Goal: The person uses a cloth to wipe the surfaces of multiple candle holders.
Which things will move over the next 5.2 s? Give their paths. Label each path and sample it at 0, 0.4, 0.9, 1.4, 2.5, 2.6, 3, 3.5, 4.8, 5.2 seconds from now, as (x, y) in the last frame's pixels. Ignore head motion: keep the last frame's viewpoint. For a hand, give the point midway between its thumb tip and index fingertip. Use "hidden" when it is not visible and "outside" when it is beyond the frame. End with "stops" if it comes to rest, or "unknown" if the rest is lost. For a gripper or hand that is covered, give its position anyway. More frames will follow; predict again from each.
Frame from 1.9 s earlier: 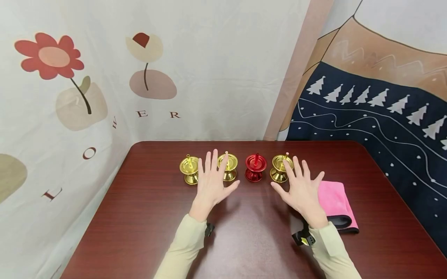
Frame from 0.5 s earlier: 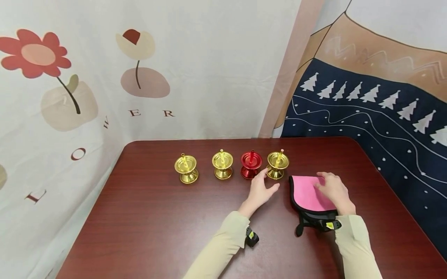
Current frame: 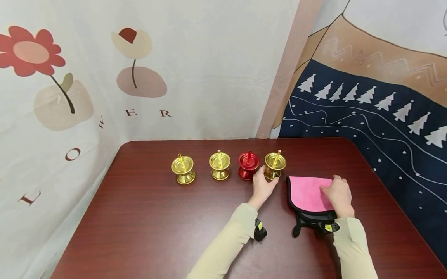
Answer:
gold candle holder: (275, 165) (275, 165) (275, 164) (277, 165) (283, 176) (281, 175) (267, 170) (259, 167) (255, 166) (258, 164)
pink cloth with black edge: (312, 198) (312, 198) (312, 197) (314, 197) hidden hidden (298, 190) (282, 179) (283, 170) (274, 176)
left hand: (267, 172) (269, 170) (268, 169) (270, 170) (274, 184) (273, 183) (259, 177) (250, 174) (244, 169) (245, 165)
right hand: (323, 184) (323, 190) (324, 185) (330, 179) (327, 170) (325, 169) (299, 166) (276, 166) (287, 155) (273, 160)

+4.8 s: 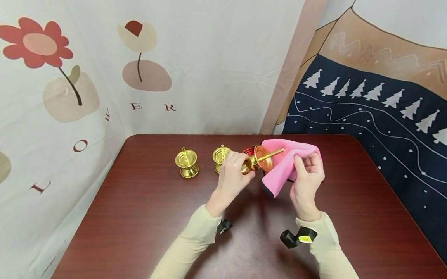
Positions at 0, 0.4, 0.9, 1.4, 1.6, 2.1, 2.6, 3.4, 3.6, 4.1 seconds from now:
gold candle holder: (258, 161) (261, 159) (263, 161) (258, 156) (254, 156) (255, 158) (251, 154) (259, 160) stops
pink cloth with black edge: (286, 164) (276, 170) (286, 165) (279, 170) (276, 169) (282, 168) (270, 168) (281, 154) stops
right hand: (291, 151) (276, 156) (294, 150) (277, 157) (265, 161) (262, 164) (262, 163) (279, 152) stops

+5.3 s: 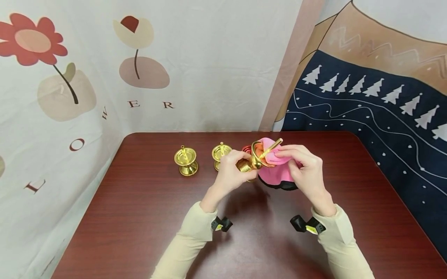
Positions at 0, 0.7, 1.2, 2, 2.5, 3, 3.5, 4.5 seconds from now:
gold candle holder: (258, 159) (267, 167) (261, 160) (259, 148) (262, 148) (265, 146) (269, 142) (260, 138)
pink cloth with black edge: (277, 166) (271, 149) (283, 175) (268, 180) (270, 180) (270, 179) (273, 176) (273, 167)
left hand: (249, 166) (257, 175) (252, 168) (251, 159) (253, 162) (252, 158) (255, 155) (247, 152)
right hand: (279, 155) (277, 148) (285, 155) (269, 155) (273, 155) (275, 155) (278, 149) (280, 150)

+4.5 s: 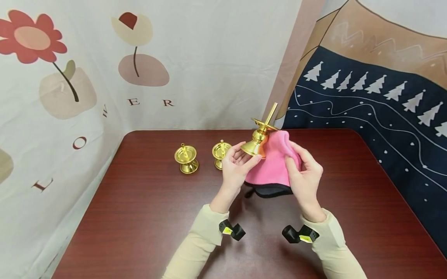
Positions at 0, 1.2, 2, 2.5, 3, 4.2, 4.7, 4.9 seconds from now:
pink cloth with black edge: (273, 165) (268, 163) (264, 164) (268, 173) (266, 169) (269, 171) (268, 167) (268, 175)
right hand: (280, 149) (263, 148) (256, 151) (270, 150) (264, 146) (270, 148) (266, 148) (264, 156)

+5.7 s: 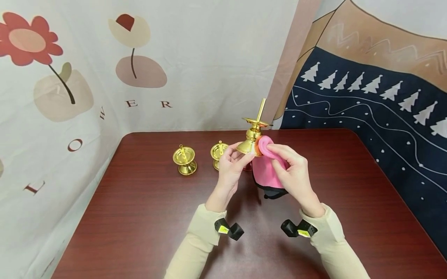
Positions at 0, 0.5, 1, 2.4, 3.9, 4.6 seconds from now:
gold candle holder: (254, 135) (258, 138) (254, 137) (262, 144) (285, 153) (282, 156)
pink cloth with black edge: (267, 170) (269, 169) (271, 176) (296, 184) (312, 193) (311, 194)
left hand: (243, 149) (246, 151) (246, 150) (258, 150) (280, 158) (276, 162)
right hand: (265, 153) (272, 148) (269, 158) (301, 164) (320, 174) (318, 175)

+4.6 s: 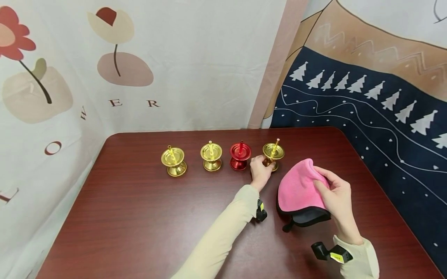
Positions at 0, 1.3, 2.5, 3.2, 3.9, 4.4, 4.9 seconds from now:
red candle holder: (240, 156) (240, 156) (240, 155) (240, 155) (242, 156) (245, 160) (249, 165)
pink cloth with black edge: (302, 192) (298, 192) (291, 192) (289, 193) (289, 193) (284, 185) (269, 179)
left hand: (267, 161) (259, 165) (234, 162) (234, 161) (236, 161) (238, 166) (240, 170)
right hand: (308, 174) (305, 172) (298, 173) (293, 173) (293, 172) (293, 166) (274, 156)

